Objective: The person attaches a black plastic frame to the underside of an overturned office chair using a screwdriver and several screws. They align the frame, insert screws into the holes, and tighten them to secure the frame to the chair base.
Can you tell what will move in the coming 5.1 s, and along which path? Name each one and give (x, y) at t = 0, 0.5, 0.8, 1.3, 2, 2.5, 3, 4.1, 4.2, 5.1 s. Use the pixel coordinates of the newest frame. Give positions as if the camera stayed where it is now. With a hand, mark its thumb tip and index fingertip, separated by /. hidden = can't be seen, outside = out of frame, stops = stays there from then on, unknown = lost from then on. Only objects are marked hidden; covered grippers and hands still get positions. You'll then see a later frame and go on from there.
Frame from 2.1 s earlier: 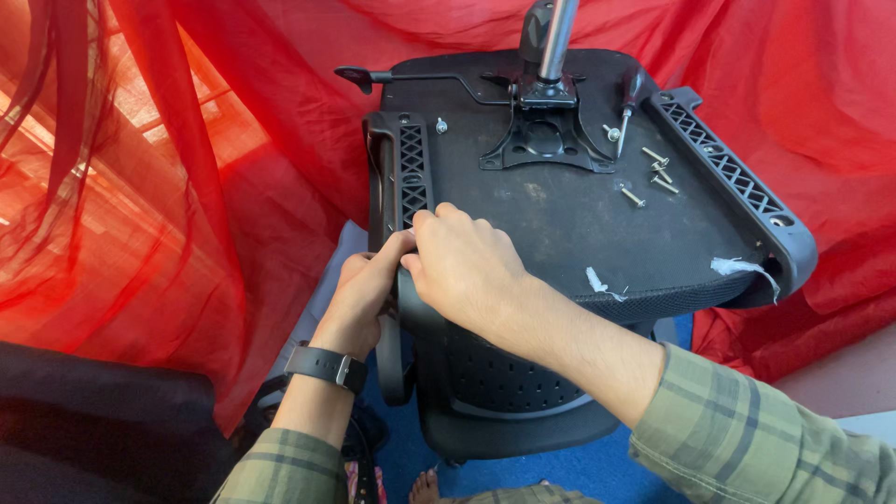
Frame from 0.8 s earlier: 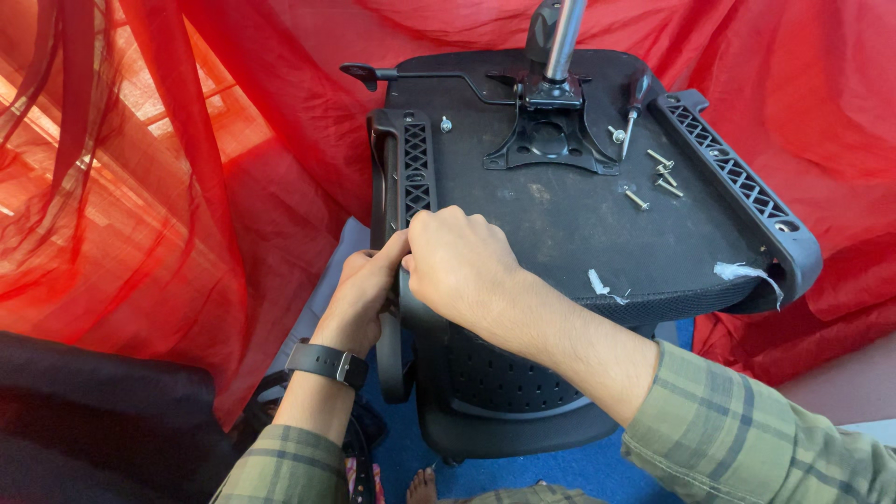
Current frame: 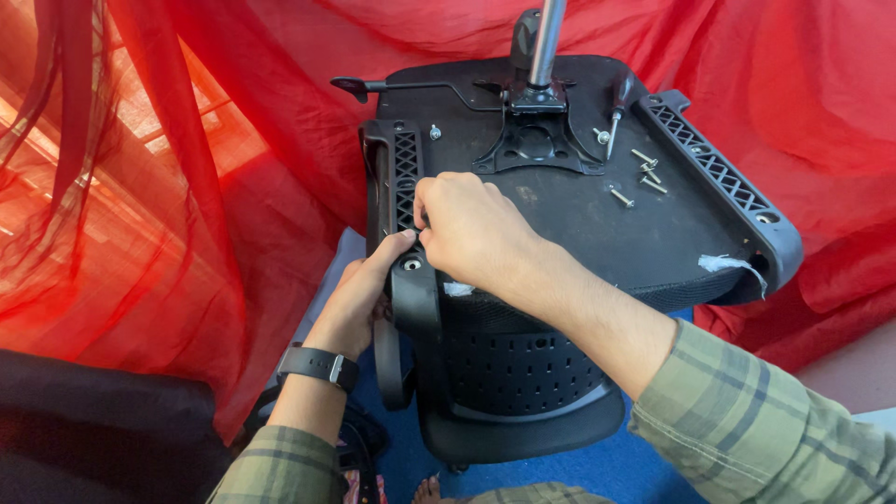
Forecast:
large black-handled screwdriver: hidden hidden hidden (616, 228) (600, 185) (575, 135) (519, 107) (408, 76) (405, 76) (391, 75)
black office chair seat: (553, 199) (553, 199) (553, 199) (549, 209) (560, 206) (534, 190) (521, 194) (472, 193) (469, 193) (471, 182)
black plastic armrest frame: (403, 199) (408, 203) (404, 203) (408, 202) (425, 212) (433, 225) (452, 236) (468, 253) (470, 254) (465, 261)
left hand: (404, 234)/(409, 271) (392, 221)/(407, 259) (397, 228)/(400, 251) (400, 231)/(407, 263) (431, 248)/(436, 292) (453, 275)/(440, 326) (409, 222)/(420, 269) (381, 180)/(405, 196) (383, 182)/(404, 197) (384, 186)/(402, 205)
right hand: (425, 234)/(428, 226) (493, 218)/(502, 199) (484, 236)/(498, 224) (528, 169)/(559, 189) (542, 113)/(543, 110) (563, 55)/(567, 39) (506, 42)/(514, 8) (406, 21)/outside (403, 22)/outside (374, 33)/(389, 16)

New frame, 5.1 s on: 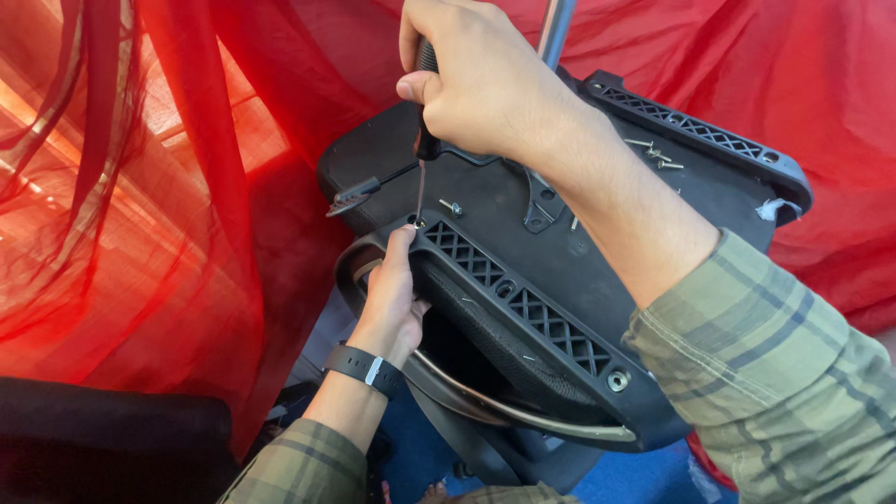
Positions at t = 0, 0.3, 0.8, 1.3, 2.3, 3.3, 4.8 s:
large black-handled screwdriver: (426, 123) (422, 131) (379, 150) (374, 131) (377, 117) (382, 119) (393, 98)
black office chair seat: (553, 231) (588, 225) stops
left hand: (408, 229)/(425, 242) (407, 231)/(424, 244) (402, 245)/(362, 277) (396, 205)/(398, 187) (404, 203)/(399, 186) (416, 205)/(395, 207) (411, 202)/(400, 197)
right hand: (401, 83)/(418, 63) (384, 66)/(434, 8) (369, 113)/(344, 96) (326, 121)/(366, 36) (376, 142)/(371, 102) (362, 163)/(374, 151) (390, 134)/(377, 105)

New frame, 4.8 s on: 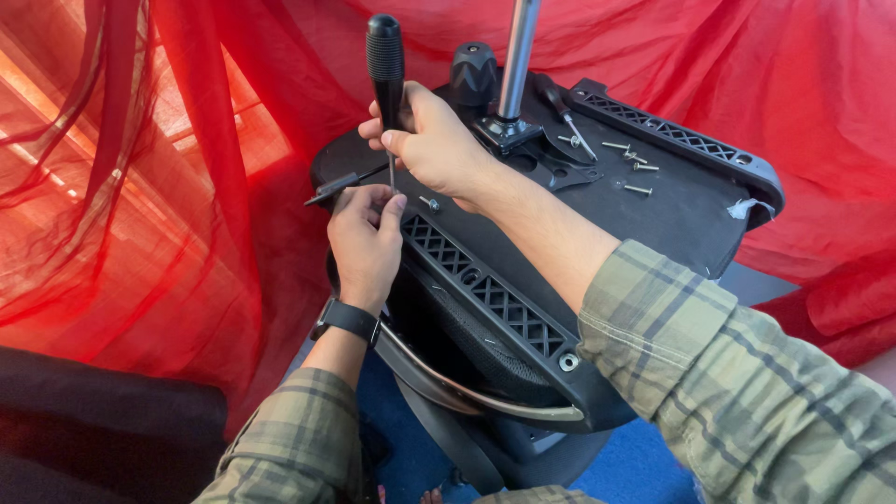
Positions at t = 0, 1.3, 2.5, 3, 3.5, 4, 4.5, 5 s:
large black-handled screwdriver: (388, 101) (404, 108) (372, 106) (376, 111) (368, 111) (387, 105) (355, 115) (362, 112)
left hand: (401, 199)/(392, 194) (412, 194)/(394, 199) (392, 201)/(397, 185) (401, 200)/(392, 195) (398, 204)/(397, 195) (404, 212)/(395, 206) (400, 209)/(394, 209) (402, 210)/(390, 215)
right hand: (383, 132)/(373, 107) (364, 141)/(374, 105) (360, 147)/(361, 118) (362, 154)/(363, 133) (361, 155)/(356, 132) (385, 137)/(373, 104) (361, 149)/(345, 127) (357, 138)/(353, 115)

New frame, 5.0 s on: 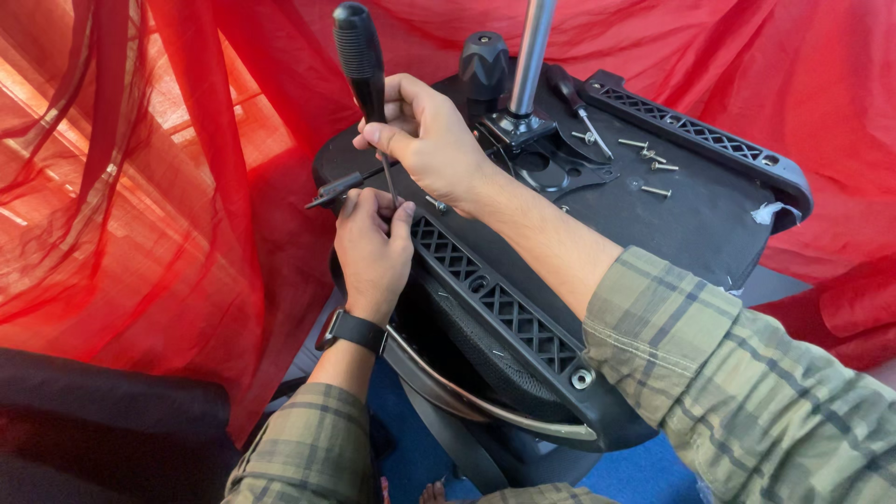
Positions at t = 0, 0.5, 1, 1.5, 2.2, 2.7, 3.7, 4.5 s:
large black-handled screwdriver: (371, 101) (382, 97) (379, 95) (391, 89) (394, 92) (381, 94) (387, 84) (380, 93)
right hand: (364, 130)/(361, 104) (362, 139)/(364, 114) (350, 125)/(373, 118) (380, 117)/(376, 98) (385, 124)/(378, 95) (383, 125)/(374, 93) (369, 109)/(374, 107) (357, 124)/(365, 132)

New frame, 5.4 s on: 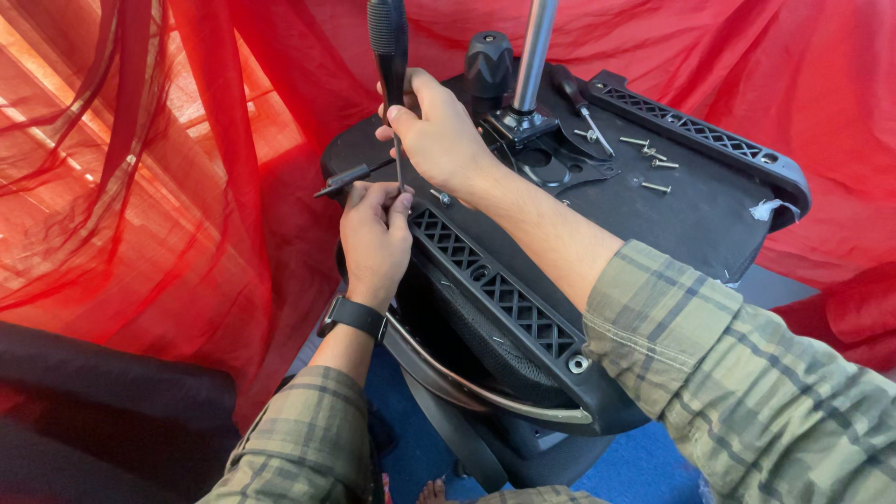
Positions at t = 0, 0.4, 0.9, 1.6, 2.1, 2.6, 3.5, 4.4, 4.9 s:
large black-handled screwdriver: (393, 87) (377, 95) (385, 93) (372, 96) (381, 99) (377, 107) (369, 103) (384, 111) (377, 108)
left hand: (409, 195)/(406, 189) (412, 194)/(401, 200) (409, 199)/(407, 195) (413, 203)/(402, 208) (414, 207)/(409, 197) (409, 209)/(402, 212) (409, 210)/(396, 202) (412, 211)/(396, 216) (418, 213)/(402, 213)
right hand: (387, 104)/(380, 93) (368, 126)/(370, 107) (387, 118)/(374, 111) (390, 117)/(379, 116) (397, 124)/(381, 111) (369, 141)/(388, 133) (364, 127)/(367, 107) (349, 136)/(373, 128) (375, 140)/(383, 116)

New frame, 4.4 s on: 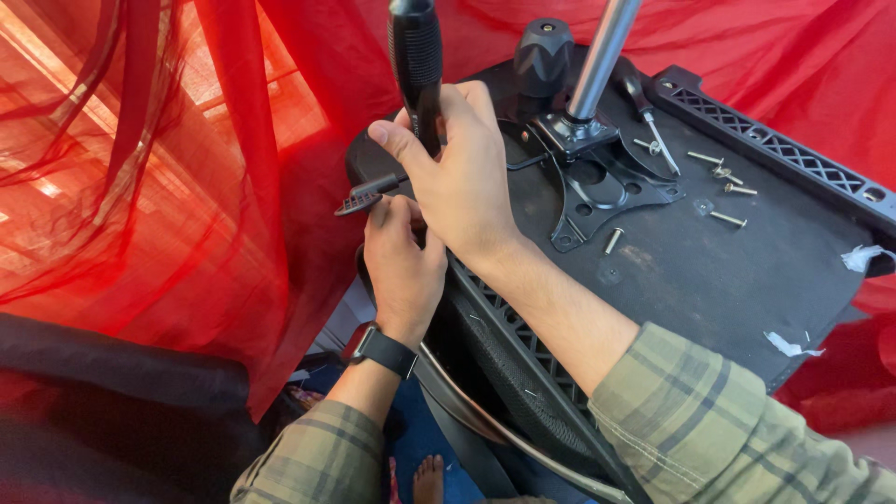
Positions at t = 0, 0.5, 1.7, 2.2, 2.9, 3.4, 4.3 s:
large black-handled screwdriver: (421, 101) (413, 95) (420, 86) (428, 92) (423, 90) (431, 82) (433, 77)
left hand: (441, 216)/(422, 221) (447, 221)/(429, 219) (426, 196)/(429, 176) (435, 193)/(425, 186) (431, 187)/(420, 193) (426, 208)/(425, 197) (447, 210)/(420, 216)
right hand: (377, 132)/(406, 124) (407, 135)/(419, 106) (412, 128)/(425, 101) (397, 131)/(417, 120) (394, 141)/(408, 105) (399, 118)/(417, 106) (426, 105)/(433, 47)

